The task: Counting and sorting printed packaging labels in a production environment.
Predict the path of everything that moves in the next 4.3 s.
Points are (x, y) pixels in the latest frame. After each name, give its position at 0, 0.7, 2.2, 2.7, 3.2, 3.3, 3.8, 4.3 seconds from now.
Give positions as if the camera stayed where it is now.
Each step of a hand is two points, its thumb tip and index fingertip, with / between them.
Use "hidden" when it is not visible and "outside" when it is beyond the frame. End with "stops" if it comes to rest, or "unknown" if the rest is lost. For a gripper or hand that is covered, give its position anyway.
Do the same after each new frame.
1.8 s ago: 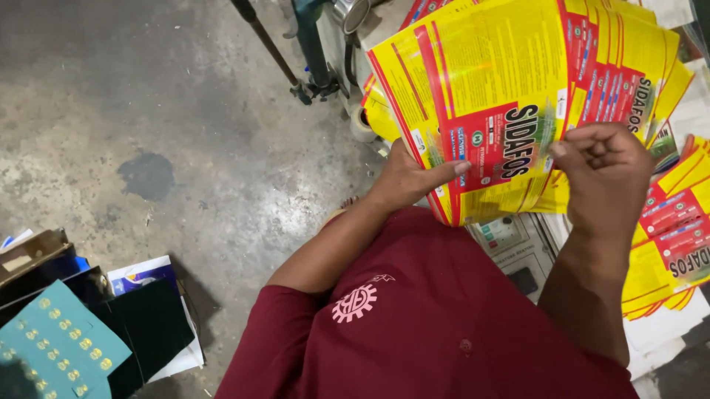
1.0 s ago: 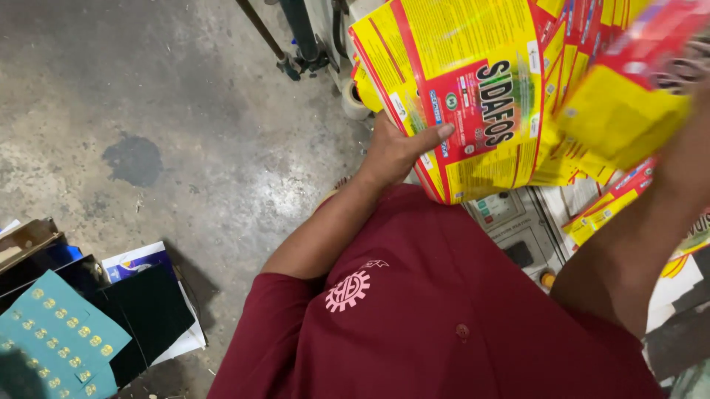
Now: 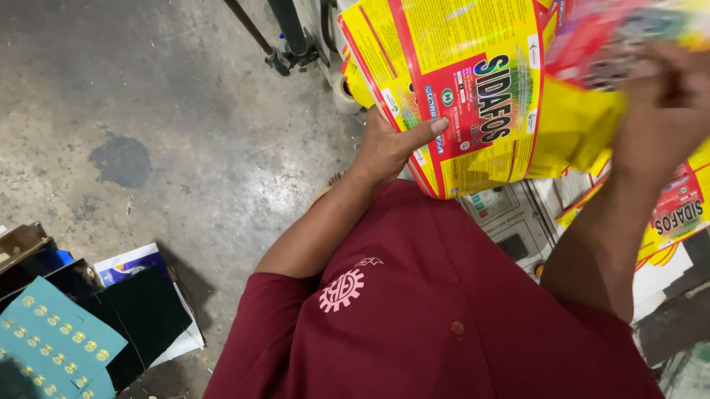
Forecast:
stack of yellow and red SIDAFOS labels: (446, 89) (447, 89) (456, 89) (454, 91) (462, 90) stops
left hand: (441, 125)/(437, 91) (444, 124)/(440, 91) (451, 132)/(448, 98) stops
right hand: (652, 69)/(652, 57) (636, 66)/(677, 39) (529, 115)/(554, 102) (650, 80)/(671, 74) (534, 121)/(554, 120) (542, 121)/(555, 122) (631, 106)/(644, 87) (532, 121)/(542, 128)

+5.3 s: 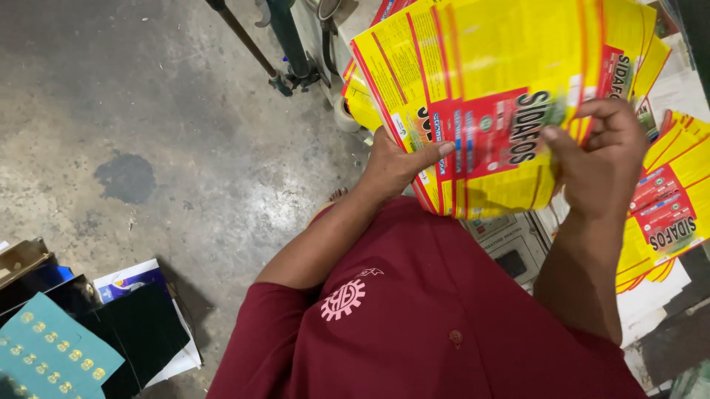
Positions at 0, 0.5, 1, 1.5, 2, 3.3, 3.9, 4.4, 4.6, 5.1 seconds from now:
stack of yellow and red SIDAFOS labels: (460, 109) (461, 109) (455, 110) (462, 112) (445, 111) (454, 104) (458, 108) (460, 112) (459, 111) (442, 108)
left hand: (447, 147)/(444, 118) (445, 146)/(441, 119) (446, 147)/(442, 119) (447, 148)/(443, 119) (437, 139)/(433, 113) (440, 147)/(435, 115) (437, 144)/(434, 119) (436, 143)/(434, 118) (436, 141)/(433, 117) (431, 139)/(429, 113)
right hand: (558, 131)/(591, 111) (545, 134)/(576, 112) (677, 107)/(672, 92) (540, 135)/(546, 140) (663, 113)/(662, 101) (540, 139)/(559, 126) (535, 136)/(539, 137) (542, 134)/(548, 135) (541, 133)/(546, 131) (611, 128)/(621, 118)

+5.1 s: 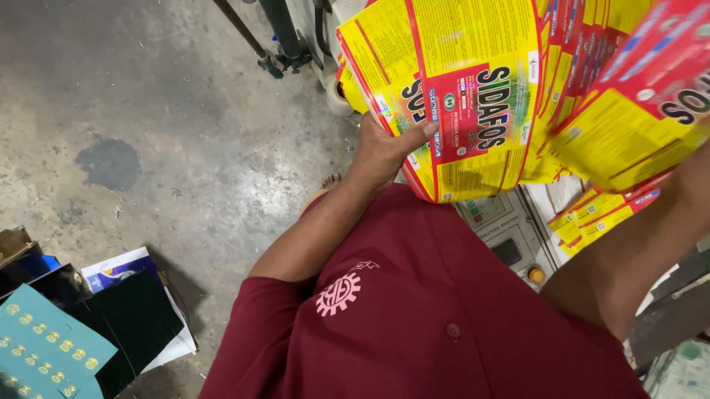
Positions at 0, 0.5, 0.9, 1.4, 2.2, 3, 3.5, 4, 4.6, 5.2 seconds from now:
stack of yellow and red SIDAFOS labels: (442, 94) (454, 96) (455, 97) (420, 100) (404, 99) (438, 91) (438, 95) (439, 95) (439, 100) (441, 101)
left hand: (430, 127)/(428, 99) (438, 135)/(436, 108) (437, 135)/(436, 107) (436, 132)/(434, 105) (393, 121)/(387, 96) (440, 125)/(434, 96) (427, 133)/(429, 106) (423, 131)/(425, 104) (430, 134)/(431, 103) (433, 138)/(433, 109)
right hand: (615, 114)/(625, 104) (530, 129)/(538, 129) (536, 124)/(539, 124) (571, 112)/(593, 94) (550, 53)/(583, 9) (503, 113)/(515, 102) (513, 108)/(521, 102) (521, 108)/(520, 98) (648, 96)/(648, 82) (526, 114)/(528, 127)

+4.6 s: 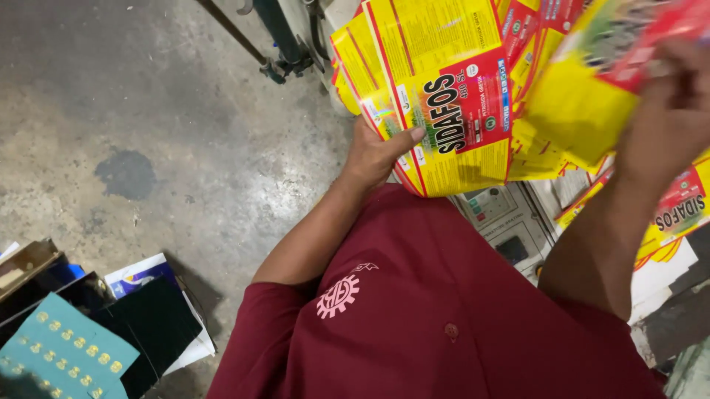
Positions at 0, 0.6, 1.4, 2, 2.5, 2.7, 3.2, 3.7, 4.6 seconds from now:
stack of yellow and red SIDAFOS labels: (427, 98) (429, 98) (398, 91) (400, 126) (408, 144) (407, 148) (403, 148) (407, 145) (412, 152)
single yellow and red SIDAFOS label: hidden hidden hidden (426, 82) (441, 91) (444, 95) (442, 90) (443, 92) (442, 99)
small bunch of SIDAFOS labels: hidden (482, 99) (569, 75) (573, 88) (644, 54) (605, 51) (591, 42) (586, 76) hidden
left hand: (420, 132)/(420, 101) (422, 135)/(422, 106) (420, 122)/(419, 97) (416, 118)/(415, 96) (413, 118)/(412, 93) (410, 117)/(408, 93) (410, 116)/(409, 91) (406, 112)/(403, 86) (405, 111)/(404, 90)
right hand: (647, 84)/(646, 69) (517, 108)/(520, 121) (576, 114)/(586, 107) (575, 110)/(577, 91) outside (667, 7)/(665, 5) (601, 44)/(623, 9) (605, 77)/(610, 60) (508, 92)/(518, 100)

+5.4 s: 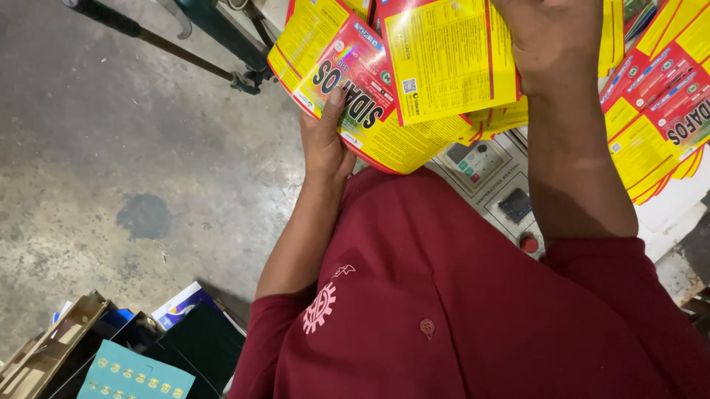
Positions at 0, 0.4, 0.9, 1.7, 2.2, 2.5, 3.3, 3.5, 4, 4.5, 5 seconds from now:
stack of yellow and red SIDAFOS labels: (357, 89) (356, 86) (354, 85) (357, 79) (371, 78) (361, 83) (370, 77) (354, 89) (363, 80) (349, 92) (367, 81)
single yellow and red SIDAFOS label: (446, 28) (450, 14) (449, 7) hidden hidden hidden hidden hidden hidden hidden hidden
left hand: (337, 91)/(334, 66) (338, 91)/(336, 68) (340, 91)/(336, 70) (358, 103)/(348, 74) (370, 112)/(369, 86) (367, 111)/(364, 84) (367, 109)/(360, 79) (365, 111)/(359, 79) (368, 113)/(356, 78) (369, 117)/(366, 89) (367, 114)/(358, 81)
right hand: outside outside outside outside (441, 59)/(450, 44) (470, 44)/(484, 39) (460, 59)/(459, 28) (480, 33)/(493, 2) (480, 42)/(482, 16) (479, 40)/(487, 31) outside

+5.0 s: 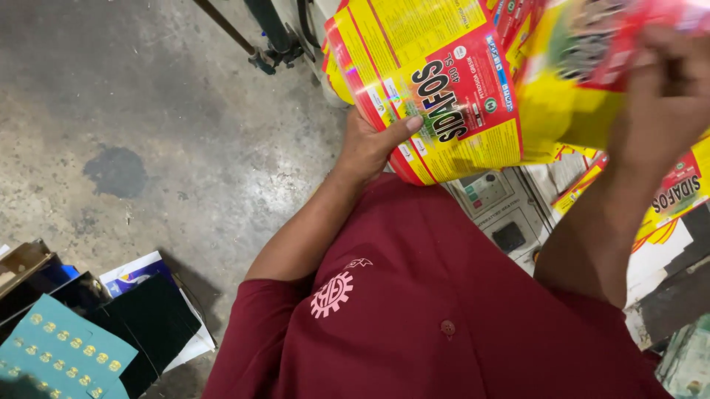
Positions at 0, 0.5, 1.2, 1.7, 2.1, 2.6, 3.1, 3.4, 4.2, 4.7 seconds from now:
stack of yellow and red SIDAFOS labels: (426, 91) (415, 97) (423, 92) (533, 27) (503, 208) (433, 86) (476, 77) (493, 94) (501, 95) (515, 86)
left hand: (418, 122)/(415, 88) (416, 127)/(417, 100) (420, 128)/(421, 99) (435, 128)/(443, 114) (449, 199)/(476, 188) (433, 129)/(421, 100) (465, 126)/(465, 102) (479, 124)/(485, 107) (484, 129)/(484, 108) (486, 122)/(493, 105)
right hand: (637, 70)/(637, 55) (592, 75)/(618, 57) (632, 37)/(660, 16) (467, 122)/(469, 60) (526, 219)/(539, 211) (467, 123)/(469, 105) (500, 123)/(507, 100) (516, 124)/(530, 105) (529, 116)/(541, 102) (541, 113)/(561, 108)

